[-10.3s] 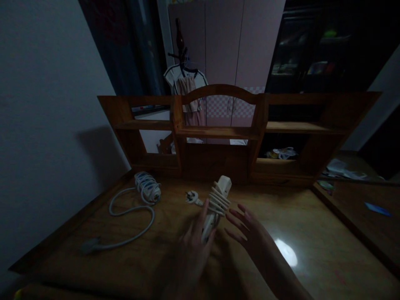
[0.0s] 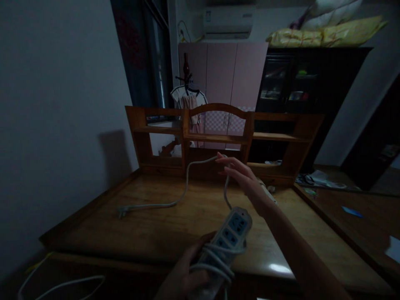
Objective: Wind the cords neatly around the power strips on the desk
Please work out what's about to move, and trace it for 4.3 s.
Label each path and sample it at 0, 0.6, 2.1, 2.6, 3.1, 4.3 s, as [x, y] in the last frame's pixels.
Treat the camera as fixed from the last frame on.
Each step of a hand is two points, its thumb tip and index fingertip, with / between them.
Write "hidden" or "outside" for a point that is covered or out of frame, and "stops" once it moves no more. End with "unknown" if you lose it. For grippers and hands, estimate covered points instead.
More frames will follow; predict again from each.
white power strip with blue sockets: [224, 250] [227, 254] [220, 239] [214, 232] [201, 226] [177, 233]
left hand: [213, 275]/[218, 234] [232, 277]/[227, 236] [215, 251]/[207, 217] [203, 231]/[207, 223] [200, 227]/[199, 216] unknown
right hand: [230, 168]/[223, 162] [219, 161]/[217, 148] unknown

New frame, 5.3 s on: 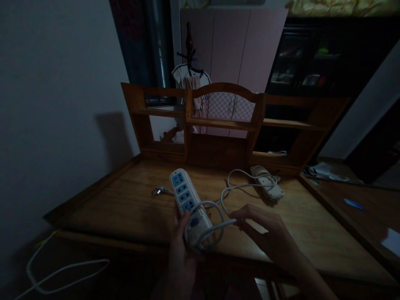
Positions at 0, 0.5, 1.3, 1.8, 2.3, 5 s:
white power strip with blue sockets: [191, 207] [183, 211] [190, 207] [195, 211] [193, 206] [125, 251]
left hand: [191, 211]/[187, 202] [186, 211]/[187, 202] [189, 213]/[173, 198] [197, 215]/[177, 199] [203, 220]/[177, 196] unknown
right hand: [238, 226]/[232, 220] [244, 234]/[239, 229] [224, 246]/[218, 244] [220, 249]/[220, 243] [228, 227]/[230, 227] [215, 248]/[215, 223]

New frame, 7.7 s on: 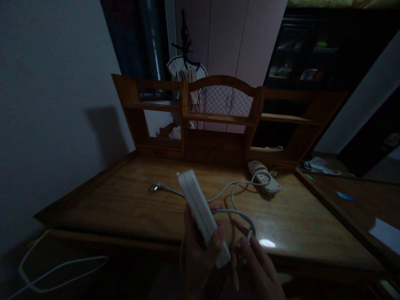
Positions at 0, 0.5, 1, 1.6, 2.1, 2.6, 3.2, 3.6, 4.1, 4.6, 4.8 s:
white power strip with blue sockets: [203, 217] [225, 185] [181, 172] [203, 181] [221, 185] [221, 188] [227, 168] [199, 155] [208, 163] [204, 170] [204, 170]
left hand: [218, 224]/[202, 204] [238, 203]/[209, 168] [193, 172]/[170, 163] [213, 180]/[192, 164] [234, 188]/[208, 166] [233, 190]/[208, 168] [230, 181]/[211, 154] [206, 164]/[186, 142] [214, 174]/[194, 149] [211, 180]/[191, 155] [211, 181]/[190, 156]
right hand: [238, 259]/[236, 236] [260, 238]/[252, 241] [265, 272]/[269, 284] [279, 224]/[271, 197] [244, 206]/[245, 191] [259, 227]/[251, 199] [354, 244]/[327, 235] unknown

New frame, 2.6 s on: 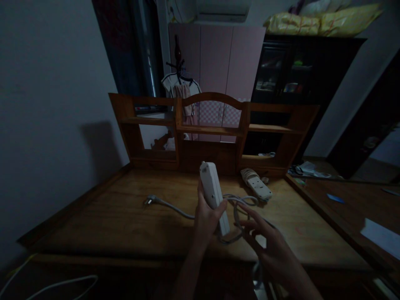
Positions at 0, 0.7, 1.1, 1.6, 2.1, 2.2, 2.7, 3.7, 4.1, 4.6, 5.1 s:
white power strip with blue sockets: [214, 197] [218, 178] [192, 166] [201, 174] [198, 180] [198, 181] [181, 185] [200, 190] [194, 191] [154, 187] [155, 207]
left hand: [225, 199]/[201, 178] [222, 190]/[203, 165] [200, 174]/[179, 155] [207, 184]/[188, 162] [205, 190]/[184, 167] [205, 192]/[184, 168] [189, 192]/[169, 173] [204, 198]/[189, 177] [201, 197]/[189, 181] [148, 185]/[162, 178] [155, 212]/[168, 195]
right hand: [251, 234]/[242, 207] [331, 243]/[310, 236] unknown

